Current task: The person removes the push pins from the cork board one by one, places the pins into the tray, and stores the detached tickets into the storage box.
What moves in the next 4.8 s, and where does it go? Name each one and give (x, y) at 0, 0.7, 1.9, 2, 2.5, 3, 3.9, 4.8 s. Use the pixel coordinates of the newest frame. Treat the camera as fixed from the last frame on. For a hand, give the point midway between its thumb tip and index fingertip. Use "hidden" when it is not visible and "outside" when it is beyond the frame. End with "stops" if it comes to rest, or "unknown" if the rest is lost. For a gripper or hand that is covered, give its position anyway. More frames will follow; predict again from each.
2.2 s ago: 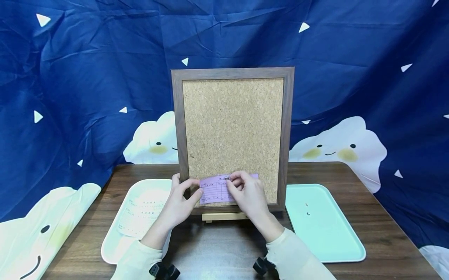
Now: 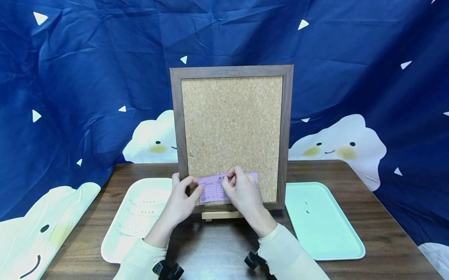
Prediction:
pink paper ticket: (228, 187) (228, 188) (228, 188) (228, 188) (228, 188) (228, 188) (223, 188) (215, 186)
left hand: (208, 187) (208, 187) (208, 188) (208, 188) (208, 188) (207, 190) (202, 190) (196, 188)
right hand: (233, 179) (233, 179) (233, 180) (233, 180) (235, 180) (236, 182) (241, 182) (243, 181)

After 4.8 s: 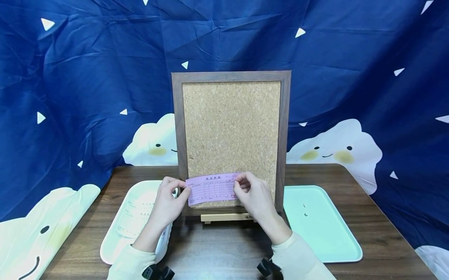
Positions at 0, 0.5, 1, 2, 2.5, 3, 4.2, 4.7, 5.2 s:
pink paper ticket: (215, 188) (209, 192) (209, 192) (202, 193) (201, 192) (199, 192) (193, 192) (191, 193) (186, 195)
small push pin: hidden hidden hidden (245, 186) (247, 188) (250, 187) (259, 188) (265, 190) (271, 192)
left hand: (195, 189) (190, 189) (188, 189) (180, 187) (179, 187) (177, 186) (171, 187) (169, 188) (165, 191)
right hand: (242, 183) (244, 183) (246, 184) (252, 185) (254, 185) (257, 185) (267, 188) (273, 190) (279, 193)

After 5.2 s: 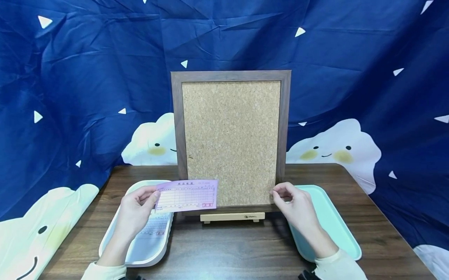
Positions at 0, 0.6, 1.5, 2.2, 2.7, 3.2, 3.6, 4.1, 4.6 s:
pink paper ticket: (186, 195) (182, 197) (174, 202) (168, 205) (164, 209) (160, 210) (154, 212) (146, 216) (136, 220)
small push pin: (271, 192) (277, 193) (289, 198) (296, 200) (299, 202) (302, 204) (307, 206) (310, 208) (312, 210)
left hand: (165, 190) (160, 192) (153, 196) (146, 200) (142, 204) (137, 206) (131, 207) (122, 210) (113, 213)
right hand: (279, 193) (285, 194) (295, 197) (303, 200) (306, 201) (309, 203) (314, 206) (315, 207) (317, 210)

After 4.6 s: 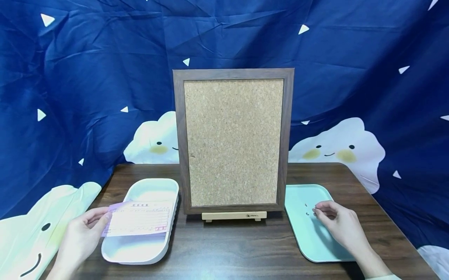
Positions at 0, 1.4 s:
pink paper ticket: (138, 219) (136, 232)
small push pin: (314, 210) (312, 220)
right hand: (319, 209) (319, 219)

